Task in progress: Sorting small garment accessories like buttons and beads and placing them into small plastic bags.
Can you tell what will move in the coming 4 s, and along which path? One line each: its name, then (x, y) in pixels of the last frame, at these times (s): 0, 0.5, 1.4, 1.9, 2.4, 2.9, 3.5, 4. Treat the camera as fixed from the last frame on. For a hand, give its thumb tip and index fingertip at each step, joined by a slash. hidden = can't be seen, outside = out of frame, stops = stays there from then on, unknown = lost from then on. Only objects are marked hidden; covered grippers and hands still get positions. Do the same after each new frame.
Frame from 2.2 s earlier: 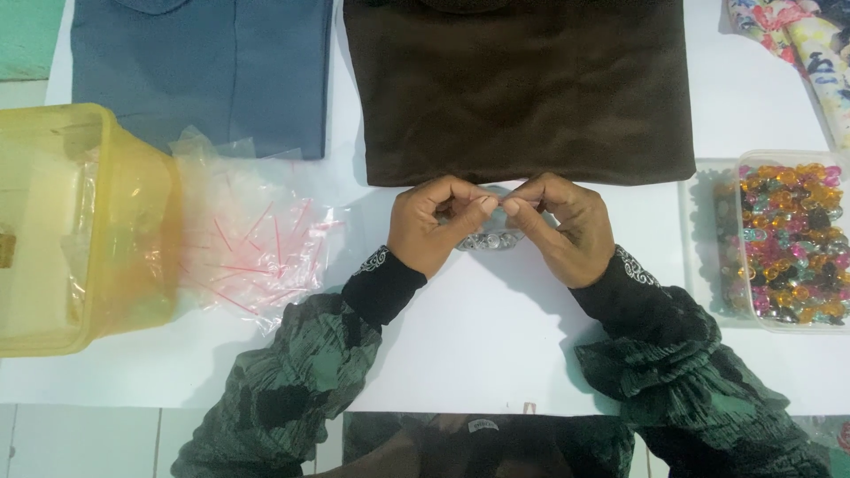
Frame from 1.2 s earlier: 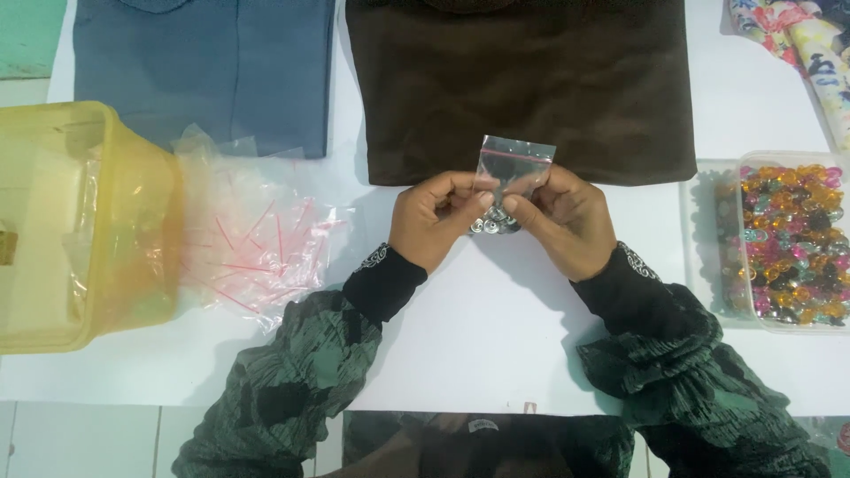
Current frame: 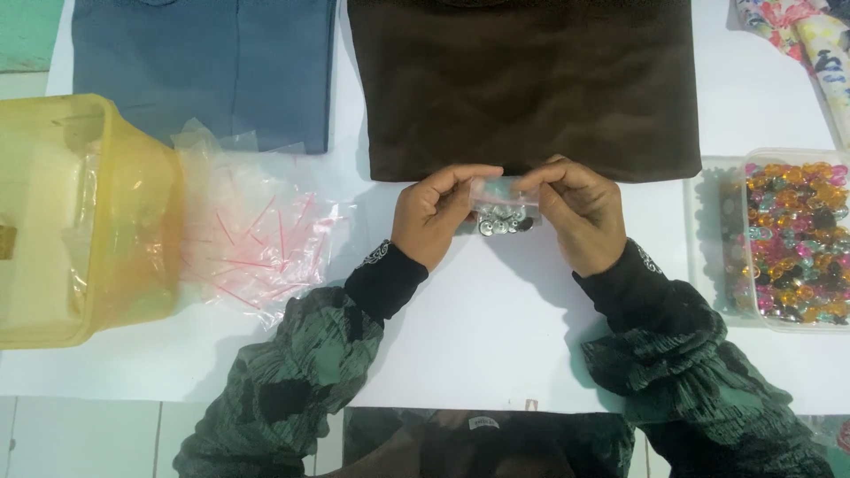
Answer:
small zip bag of silver buttons: (503, 210) (500, 207) (123, 272) hidden hidden hidden hidden hidden
left hand: (476, 181)/(496, 167) (491, 206)/(495, 171) (95, 258)/(79, 247) (76, 278)/(40, 229) (717, 301)/(779, 225) (734, 275)/(783, 241) (834, 236)/(806, 216) (804, 253)/(785, 228)
right hand: (531, 182)/(518, 185) (534, 190)/(529, 189) (56, 265)/(50, 270) (279, 308)/(241, 269) (777, 284)/(793, 237) (807, 305)/(810, 269) outside (827, 282)/(839, 260)

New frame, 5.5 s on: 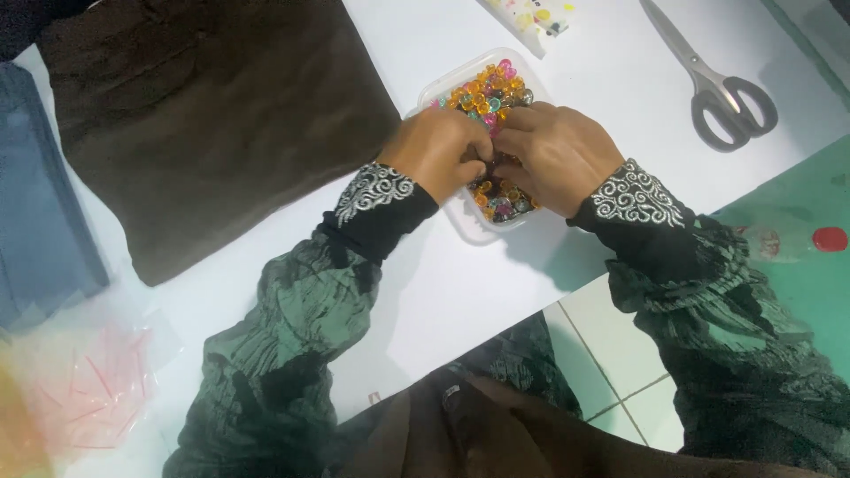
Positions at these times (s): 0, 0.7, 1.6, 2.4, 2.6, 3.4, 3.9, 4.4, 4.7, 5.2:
left hand: (490, 160)/(486, 156) (445, 125)/(454, 140) (474, 163)/(455, 162) (492, 137)/(472, 141) (492, 100)/(481, 115) (477, 150)/(478, 134) (475, 78)/(480, 83) (458, 114)/(440, 134) (471, 125)/(464, 133) (456, 79)/(478, 83)
right hand: (501, 170)/(500, 152) (485, 136)/(485, 139) (504, 173)/(496, 156) (504, 161)/(503, 148) (501, 145)/(496, 133) (486, 183)/(501, 178) (547, 94)/(527, 88) (492, 106)/(491, 94) (494, 111)/(489, 97) (500, 90)/(494, 99)

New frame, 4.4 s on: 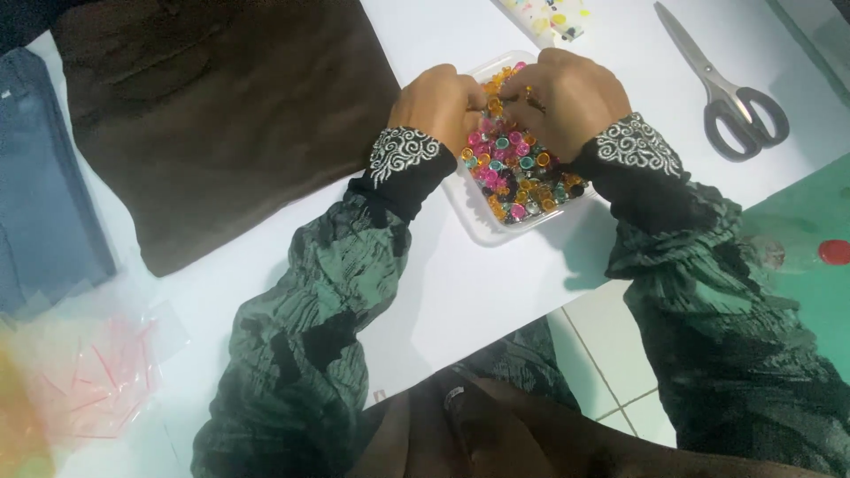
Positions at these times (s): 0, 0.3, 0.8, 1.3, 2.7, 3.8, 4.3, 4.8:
bunch of teal buttons: hidden hidden (462, 106) hidden (239, 241) (270, 243) stops
pink button: hidden hidden hidden hidden (264, 260) (295, 269) hidden hidden
left hand: (475, 114)/(457, 133) (486, 125)/(479, 133) (478, 77)/(498, 83) (468, 102)/(492, 86) (293, 278)/(251, 224) (305, 273)/(293, 260) (486, 134)/(497, 102) (470, 103)/(475, 106)
right hand: (510, 107)/(509, 95) (511, 112)/(507, 98) (523, 90)/(516, 99) (505, 150)/(493, 134) (295, 248)/(260, 231) (326, 249)/(330, 252) (553, 136)/(541, 125) (514, 158)/(515, 161)

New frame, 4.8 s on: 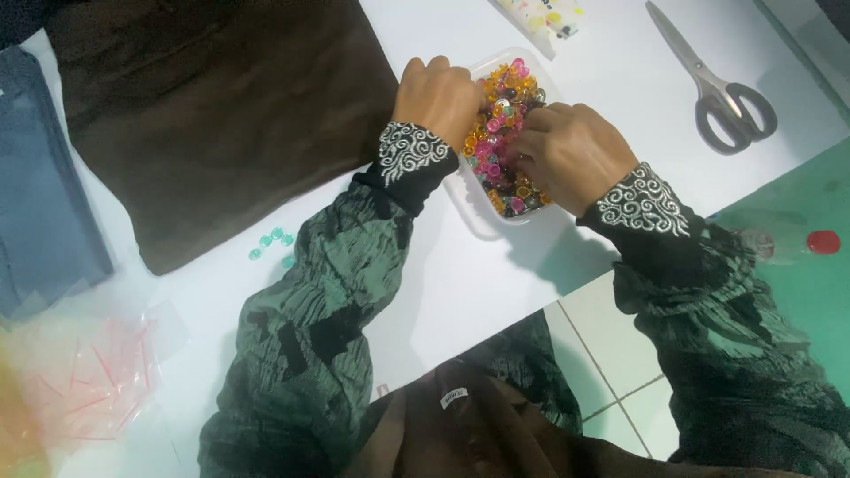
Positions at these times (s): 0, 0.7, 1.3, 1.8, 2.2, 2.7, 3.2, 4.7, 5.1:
bunch of teal buttons: (275, 243) (275, 243) (275, 243) (265, 253) (271, 244) (272, 243) (264, 251) stops
left hand: (464, 103)/(469, 106) (463, 117)/(482, 101) (267, 237)/(262, 223) (269, 269)/(249, 238) (285, 284)/(243, 224) (282, 281)/(241, 225) (282, 282)/(242, 227) (289, 286)/(235, 224) (288, 286)/(236, 224)
right hand: (509, 156)/(510, 159) (502, 159)/(491, 153) (369, 202)/(358, 194) (297, 243)/(269, 233) (321, 237)/(289, 215) (308, 226)/(286, 210) (281, 247)/(268, 237) (274, 275)/(262, 251) (269, 257)/(259, 242)

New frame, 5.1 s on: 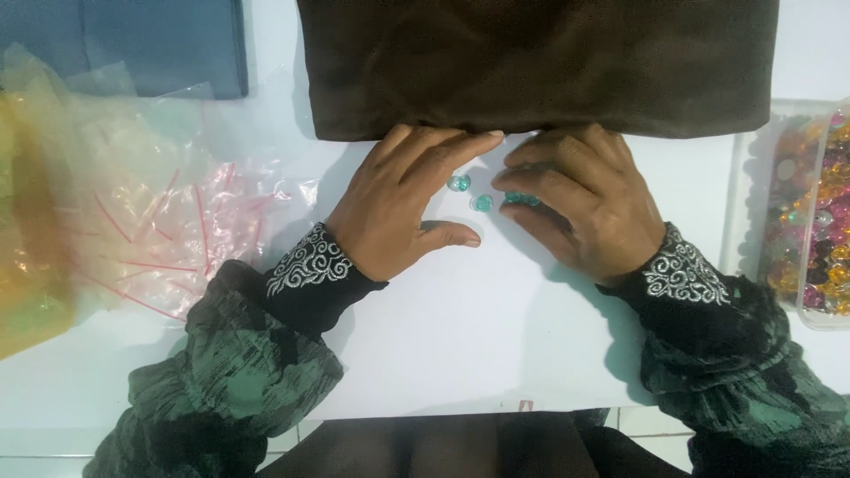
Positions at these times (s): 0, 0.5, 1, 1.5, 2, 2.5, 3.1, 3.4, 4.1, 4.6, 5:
bunch of teal buttons: (489, 199) (512, 190) (536, 180) (536, 182) (524, 190) stops
small clear zip bag with red strip: hidden hidden hidden hidden hidden hidden hidden hidden (11, 189) (325, 185) (509, 162)
left hand: (478, 241)/(488, 140) (477, 243)/(484, 121) (483, 203)/(498, 155) (512, 207)/(530, 163) (511, 220)/(532, 161) (512, 226)/(536, 153) (234, 223)/(148, 166) (127, 236)/(109, 216) outside (295, 228)/(318, 213) (496, 171)/(489, 168)
right hand: (503, 207)/(503, 182) (477, 219)/(462, 194) (588, 191)/(572, 134) (562, 209)/(547, 149) (598, 167)/(558, 138) (602, 157)/(549, 144) (463, 227)/(445, 201) (173, 229)/(91, 219) (0, 166)/(4, 155) (369, 196)/(373, 178) (532, 180)/(558, 122)

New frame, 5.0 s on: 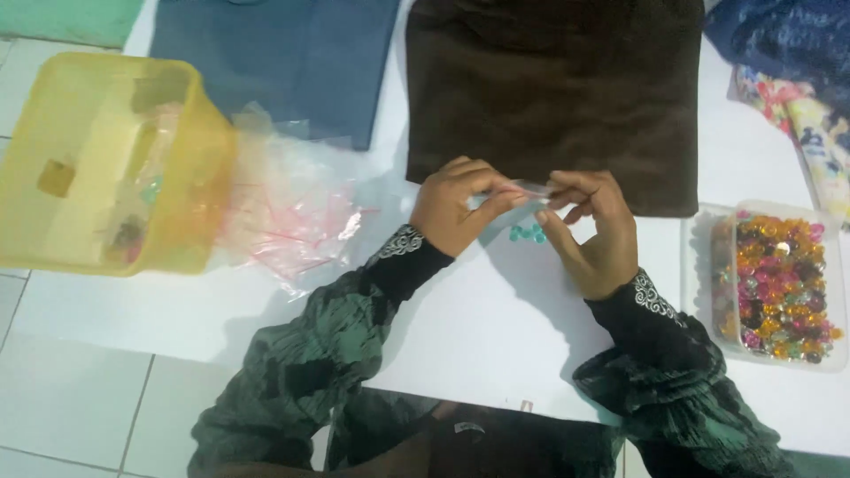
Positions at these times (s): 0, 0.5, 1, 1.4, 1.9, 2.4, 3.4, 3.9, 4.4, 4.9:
bunch of teal buttons: (527, 234) (527, 234) (527, 234) (527, 234) (527, 234) (527, 234) (546, 217) (542, 217) (539, 217) (527, 217)
small clear zip bag with red strip: (529, 194) (506, 216) (505, 223) (503, 225) (495, 231) (489, 209) (503, 220) (500, 225) (499, 206) (488, 204)
left hand: (521, 192)/(516, 195) (514, 217)/(500, 212) (516, 219)/(535, 200) (521, 236)/(523, 205) (515, 240)/(516, 214) (517, 212)/(507, 201) (530, 236)/(517, 223) (523, 237)/(510, 223) (535, 229)/(517, 188) (534, 213)/(515, 200)
right hand: (541, 210)/(558, 176) (527, 223)/(525, 216) (517, 237)/(521, 235) (501, 250)/(506, 232) (512, 244)/(498, 227) (560, 222)/(554, 196) (553, 220)/(548, 200) (512, 213)/(500, 204) (533, 219)/(531, 199) (539, 230)/(533, 225)

